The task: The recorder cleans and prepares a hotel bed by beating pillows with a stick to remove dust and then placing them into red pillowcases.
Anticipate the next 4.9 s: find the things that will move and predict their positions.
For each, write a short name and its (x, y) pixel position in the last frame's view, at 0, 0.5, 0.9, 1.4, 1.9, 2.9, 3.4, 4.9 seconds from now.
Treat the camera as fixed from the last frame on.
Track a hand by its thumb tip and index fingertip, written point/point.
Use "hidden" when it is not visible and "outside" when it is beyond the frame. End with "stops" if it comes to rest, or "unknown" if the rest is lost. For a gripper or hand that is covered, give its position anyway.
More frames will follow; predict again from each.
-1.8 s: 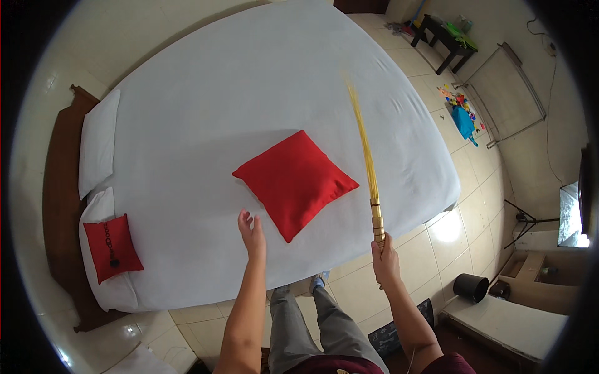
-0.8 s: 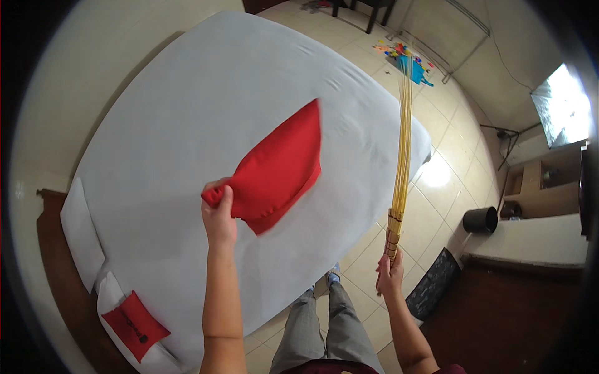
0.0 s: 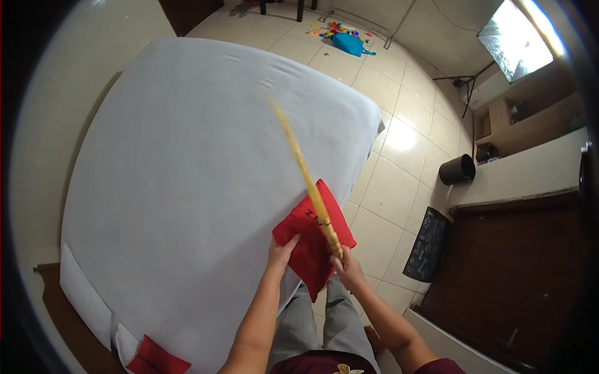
red square cushion: (314, 237) (311, 215) (350, 133) (372, 84) (384, 54) (349, 5) outside outside
yellow stick broom: (313, 192) (325, 231) (411, 213) (481, 164) (456, 83) (365, 27) (384, 32) outside
left hand: (298, 236)/(289, 225) (263, 215)/(270, 211) (294, 151)/(302, 138) (336, 90)/(336, 85) (352, 41)/(353, 42) (339, 20)/(332, 19) (329, 12)/(323, 9) outside
right hand: (333, 258)/(339, 251) (375, 295)/(382, 288) (409, 273)/(415, 266) (468, 212)/(465, 214) (456, 129)/(457, 132) (432, 78)/(432, 77) (401, 47)/(404, 51) outside

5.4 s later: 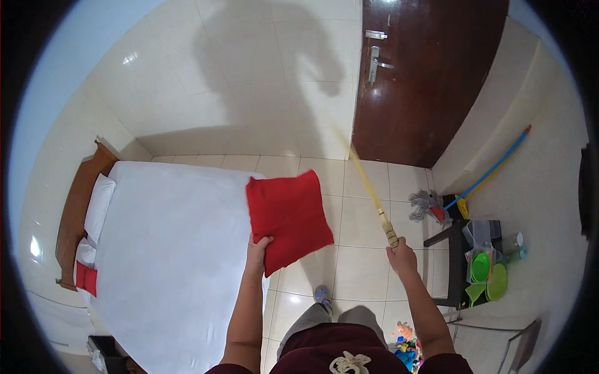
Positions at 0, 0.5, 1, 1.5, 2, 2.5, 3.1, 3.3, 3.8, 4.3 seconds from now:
red square cushion: (288, 221) (255, 161) (249, 143) (213, 130) (191, 141) (178, 138) (147, 129) (142, 135) (128, 176) (133, 186)
yellow stick broom: (374, 199) (308, 174) (317, 132) (242, 120) (201, 128) (159, 160) (127, 101) (124, 105) (116, 156) (146, 186)
left hand: (271, 238)/(265, 225) (252, 180)/(253, 178) (246, 161)/(251, 158) (218, 146)/(221, 142) (196, 148)/(198, 146) (179, 141)/(183, 140) (129, 150)/(133, 151) (119, 165)/(125, 166) (131, 192)/(132, 193) (127, 196)/(129, 200)
right hand: (388, 255)/(397, 250) (356, 210)/(360, 201) (342, 150)/(346, 145) (286, 124)/(288, 122) (233, 121)/(234, 119) (185, 122)/(180, 121) (145, 113)/(143, 114) (140, 115)/(139, 117) (130, 153)/(130, 157) (139, 174)/(135, 177)

